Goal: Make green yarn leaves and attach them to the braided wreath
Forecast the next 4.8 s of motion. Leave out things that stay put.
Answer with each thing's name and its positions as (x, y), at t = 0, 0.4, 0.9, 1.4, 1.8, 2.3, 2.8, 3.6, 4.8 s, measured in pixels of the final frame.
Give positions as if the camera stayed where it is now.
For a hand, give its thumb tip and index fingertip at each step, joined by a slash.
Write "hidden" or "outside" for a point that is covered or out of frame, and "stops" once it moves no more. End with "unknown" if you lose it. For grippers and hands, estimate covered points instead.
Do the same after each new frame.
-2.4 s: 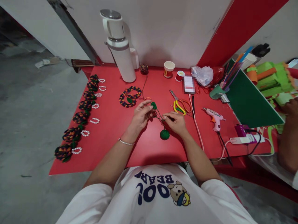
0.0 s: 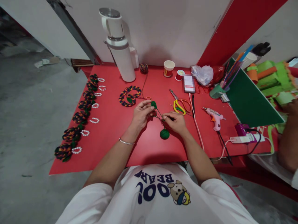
green crocheted yarn leaf: (154, 105) (154, 105) (154, 105) (155, 106) (152, 106) (156, 112) (157, 111) (156, 110) (154, 109)
green-handled crochet hook: (169, 118) (169, 118) (169, 118) (170, 117) (171, 116) (175, 117) hidden hidden hidden
thin metal yarn needle: hidden hidden hidden hidden hidden hidden hidden (168, 109) (160, 110)
left hand: (155, 107)/(150, 102) (155, 107)/(151, 102) (153, 106)/(151, 102) (157, 109)/(156, 104) (154, 106)/(149, 105) (156, 114)/(155, 112) (157, 113)/(157, 112) (156, 111)/(157, 110) (156, 110)/(157, 109)
right hand: (164, 116)/(160, 117) (164, 116)/(161, 119) (164, 115)/(160, 117) (164, 115)/(161, 117) (166, 114)/(163, 115) (171, 114)/(169, 114) (180, 111)/(178, 110) (176, 106)/(175, 107) (162, 110)/(159, 112)

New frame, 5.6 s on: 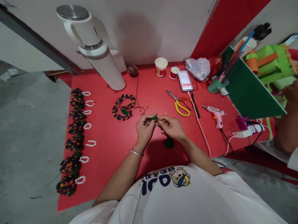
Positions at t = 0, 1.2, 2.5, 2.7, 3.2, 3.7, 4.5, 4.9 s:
green crocheted yarn leaf: (155, 118) (157, 121) (157, 123) (157, 122) (157, 122) (157, 125) (156, 124) (160, 119)
left hand: (155, 119)/(154, 118) (155, 118)/(155, 118) (157, 118)/(156, 119) (156, 117)/(156, 118) (156, 117)/(155, 119) (157, 119)/(156, 121) (157, 119)/(155, 120) (162, 123)/(162, 119)

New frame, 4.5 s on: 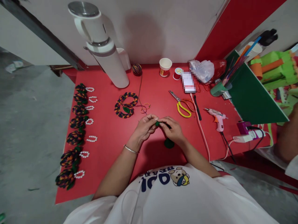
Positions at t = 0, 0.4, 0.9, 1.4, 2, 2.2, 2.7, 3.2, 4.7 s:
green crocheted yarn leaf: (157, 124) (161, 119) (159, 120) (159, 124) (160, 120) (160, 119) (156, 120) (156, 119) (161, 121)
thin metal yarn needle: hidden hidden hidden hidden hidden hidden (161, 121) (168, 113) hidden
left hand: (159, 119)/(156, 120) (164, 123)/(163, 118) (158, 117)/(159, 118) (160, 120)/(157, 120) (160, 120)/(161, 118) (159, 119)/(161, 118) (158, 118)/(158, 120) (158, 119)/(157, 117) (162, 120)/(160, 122)
right hand: (160, 123)/(156, 122) (165, 119)/(161, 118) (163, 120)/(159, 119) (161, 123)/(157, 121) (163, 121)/(159, 118) (164, 120)/(159, 118) (165, 122)/(159, 121) (169, 117)/(165, 114) (164, 119)/(164, 123)

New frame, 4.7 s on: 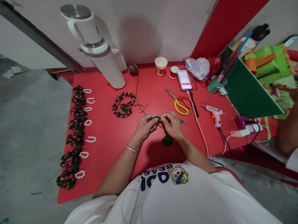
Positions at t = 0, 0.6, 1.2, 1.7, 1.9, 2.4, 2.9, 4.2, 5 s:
green-handled crochet hook: (182, 121) (182, 121) (177, 119) (173, 117) (172, 118) (170, 120) (167, 121) (171, 121) (171, 119)
right hand: (162, 117)/(161, 121) (162, 117)/(160, 120) (170, 112)/(168, 113) (174, 116)/(173, 117) (170, 115)/(167, 116) (165, 118)/(163, 120) (163, 121)/(157, 118) (163, 119)/(161, 122) (163, 118)/(163, 121)

